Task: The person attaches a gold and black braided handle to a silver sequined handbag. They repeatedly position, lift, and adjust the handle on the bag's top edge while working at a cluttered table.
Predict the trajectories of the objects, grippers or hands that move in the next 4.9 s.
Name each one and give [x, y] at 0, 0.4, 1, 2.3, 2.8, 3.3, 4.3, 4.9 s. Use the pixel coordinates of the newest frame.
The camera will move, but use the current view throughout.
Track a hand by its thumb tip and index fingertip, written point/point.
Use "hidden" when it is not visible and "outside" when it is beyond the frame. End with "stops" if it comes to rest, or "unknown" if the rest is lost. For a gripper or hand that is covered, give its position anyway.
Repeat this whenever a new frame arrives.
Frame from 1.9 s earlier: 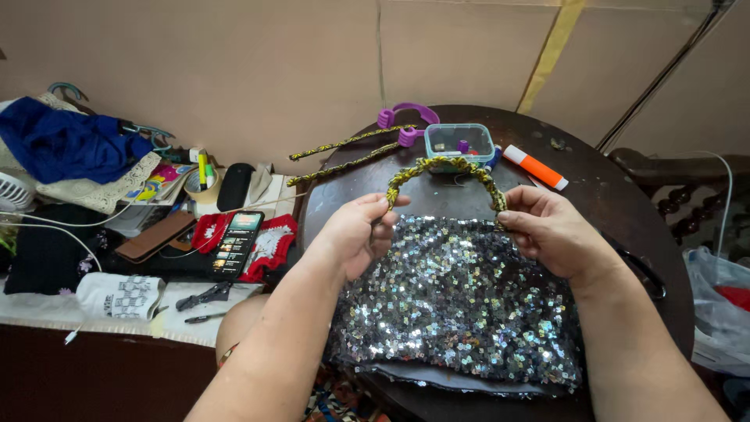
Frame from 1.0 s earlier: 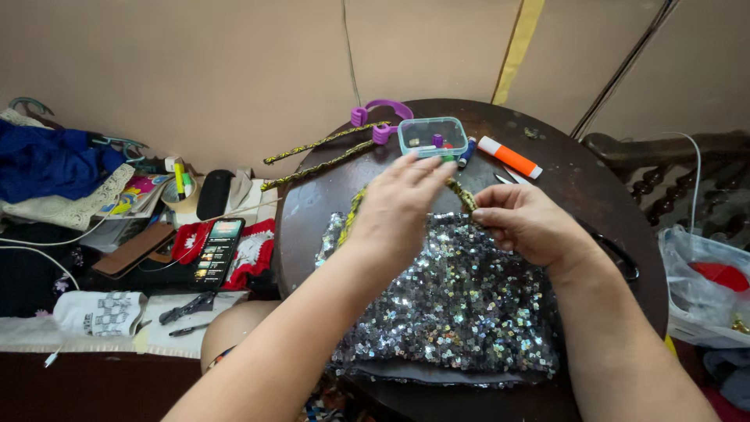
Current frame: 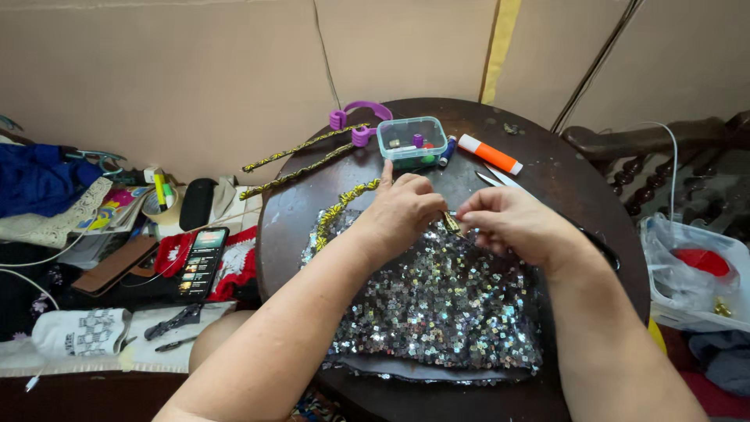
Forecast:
gold and black braided handle: [377, 184] [371, 183] [378, 181] [362, 178] [350, 201] [442, 190] [375, 208] [372, 208]
left hand: [435, 215]/[441, 212] [431, 213]/[435, 207] [442, 219]/[449, 211] [426, 200]/[435, 196] [427, 191]/[434, 184] [436, 190]/[436, 186] [447, 214]/[448, 192] [442, 212]/[447, 194]
right hand: [466, 220]/[461, 220] [460, 239]/[464, 245] [456, 225]/[455, 228] [461, 212]/[454, 212] [449, 202]/[446, 201] [443, 201]/[452, 193] stops

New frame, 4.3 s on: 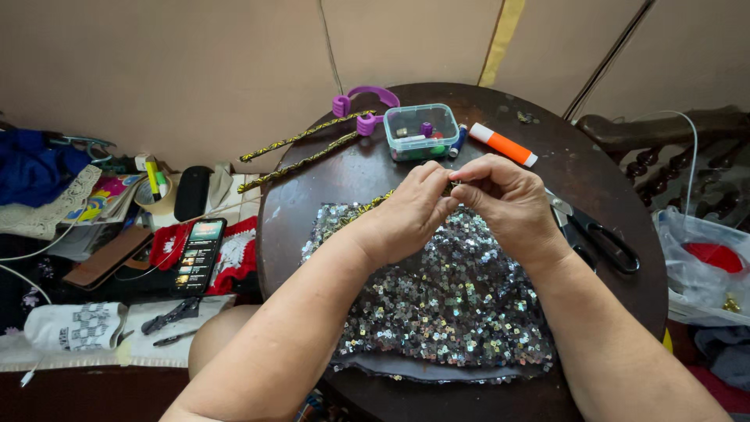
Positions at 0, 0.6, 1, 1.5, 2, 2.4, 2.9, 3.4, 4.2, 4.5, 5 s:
gold and black braided handle: [381, 199] [377, 200] [376, 200] [363, 196] [349, 178] [356, 178] [356, 186] [406, 158] [412, 157] [419, 165] [431, 163]
left hand: [456, 206]/[457, 183] [450, 204]/[456, 184] [433, 209]/[453, 188] [437, 200]/[451, 176] [428, 180]/[444, 166] [446, 187]/[444, 181] [439, 192]/[441, 185] [361, 169]/[350, 135] [333, 217]/[344, 211] [357, 216]/[367, 228] [376, 189]/[385, 196]
right hand: [460, 191]/[458, 178] [456, 188]/[455, 183] [454, 188]/[458, 187] [456, 187]/[460, 181] [462, 188]/[462, 195] [462, 189]/[462, 199] [469, 183]/[464, 197] [477, 188]/[476, 196] [480, 195]/[464, 195] [471, 194]/[456, 168] [486, 178]/[462, 174]

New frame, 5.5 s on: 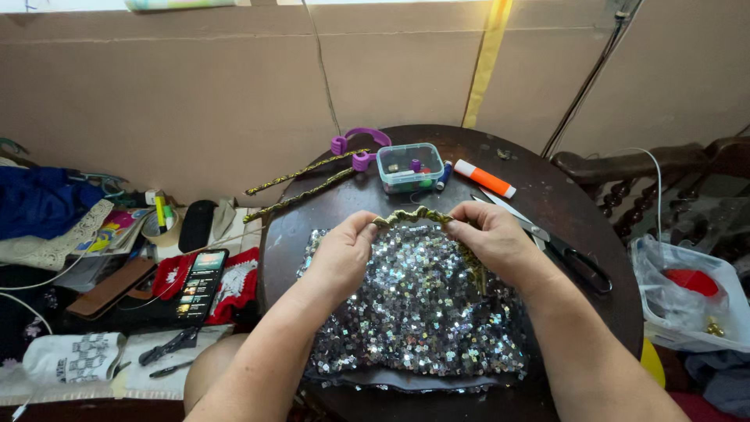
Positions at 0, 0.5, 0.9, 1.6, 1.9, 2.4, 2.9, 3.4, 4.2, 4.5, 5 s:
gold and black braided handle: [422, 213] [424, 197] [417, 199] [417, 186] [421, 189] [419, 188] [424, 180] [421, 177] [407, 194] [405, 207] [409, 192]
left hand: [376, 229]/[384, 228] [374, 221]/[387, 223] [369, 218]/[380, 222] [361, 213]/[373, 208] [355, 212]/[365, 207] [370, 232]/[370, 238] [375, 229]/[374, 229] [366, 205]/[371, 202] [348, 235]/[347, 224] [323, 235]/[339, 224] [354, 231]/[346, 231]
right hand: [445, 225]/[442, 229] [473, 200]/[454, 202] [469, 235]/[463, 232] [464, 210]/[462, 215] [470, 217]/[467, 218] [467, 225]/[456, 212] [466, 215]/[459, 205] [469, 212]/[462, 205] [457, 223]/[454, 217] [468, 224]/[464, 211] [464, 214]/[460, 210]

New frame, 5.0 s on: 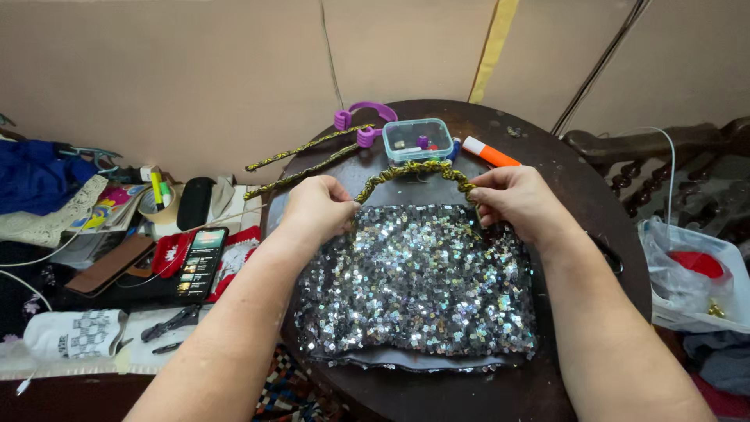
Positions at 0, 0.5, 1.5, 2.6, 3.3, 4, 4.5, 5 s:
gold and black braided handle: [416, 168] [413, 173] [403, 173] [407, 173] [406, 173] [411, 189] [416, 176] [421, 240]
silver sequined handbag: [415, 285] [415, 285] [415, 285] [415, 285] [415, 285] [415, 305] [408, 305] [408, 307]
left hand: [358, 207]/[351, 207] [355, 206]/[344, 204] [318, 215]/[317, 205] [342, 209]/[334, 195] [349, 208]/[346, 204] [355, 211]/[354, 203] [358, 205]/[357, 199] [301, 363]/[337, 311]
right hand: [472, 191]/[469, 187] [469, 203]/[464, 198] [464, 200]/[462, 194] [458, 201]/[457, 188] [463, 198]/[456, 190] [462, 217]/[464, 213] [475, 205]/[478, 211] [484, 291]/[479, 287]

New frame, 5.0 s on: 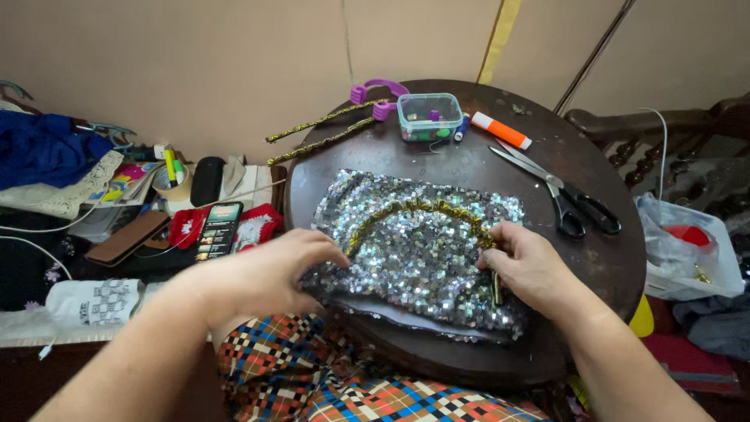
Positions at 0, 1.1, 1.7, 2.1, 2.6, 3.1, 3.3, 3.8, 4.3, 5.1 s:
gold and black braided handle: [424, 206] [529, 188] [498, 129] [518, 72] [448, 128] [438, 114] [430, 130] [422, 132] [431, 134] [422, 138]
silver sequined handbag: [418, 253] [456, 287] [398, 217] [416, 257] [419, 251] [426, 249] stops
left hand: [316, 313]/[349, 265] [327, 280]/[342, 259] [352, 203]/[350, 195] [425, 284]/[425, 233] [361, 216]/[347, 169] [379, 139]/[383, 137] [360, 155]/[368, 163] [358, 160]/[367, 168] [373, 165]/[376, 163] [366, 173]/[361, 162]
right hand: [485, 252]/[479, 250] [599, 259]/[586, 247] [527, 171]/[522, 177] [541, 156]/[533, 158] [490, 177]/[485, 180] [501, 155]/[484, 162] [480, 186]/[476, 184] [493, 151]/[487, 161] [478, 168]/[476, 165] [471, 173]/[474, 167]

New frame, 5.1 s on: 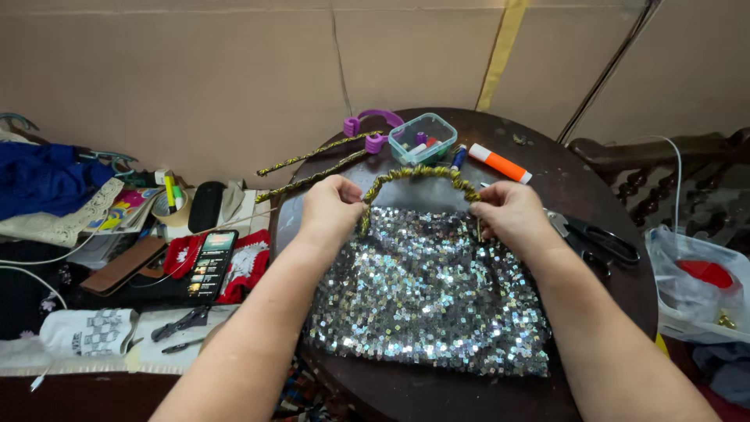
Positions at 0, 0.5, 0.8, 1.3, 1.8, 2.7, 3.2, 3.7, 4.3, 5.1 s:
gold and black braided handle: [421, 171] [417, 187] [420, 185] [430, 168] [453, 94] [471, 85] [416, 180] [432, 141] [426, 182] [412, 209]
silver sequined handbag: [427, 292] [427, 292] [423, 297] [427, 293] [431, 253] [446, 301] [424, 313] [420, 305] stops
left hand: [363, 207]/[358, 196] [362, 221]/[344, 203] [367, 226]/[349, 218] [365, 209]/[363, 195] [364, 152]/[364, 140] [337, 182]/[338, 128] [355, 228]/[354, 216] [368, 201]/[374, 201] [379, 204]/[384, 212] [387, 205]/[404, 216]
right hand: [473, 207]/[476, 199] [470, 224]/[477, 206] [471, 237]/[483, 221] [475, 220]/[498, 218] [521, 174]/[542, 168] [575, 188]/[598, 183] [480, 235]/[493, 229] [468, 159]/[459, 125] [454, 181]/[444, 177] [425, 203]/[421, 199]

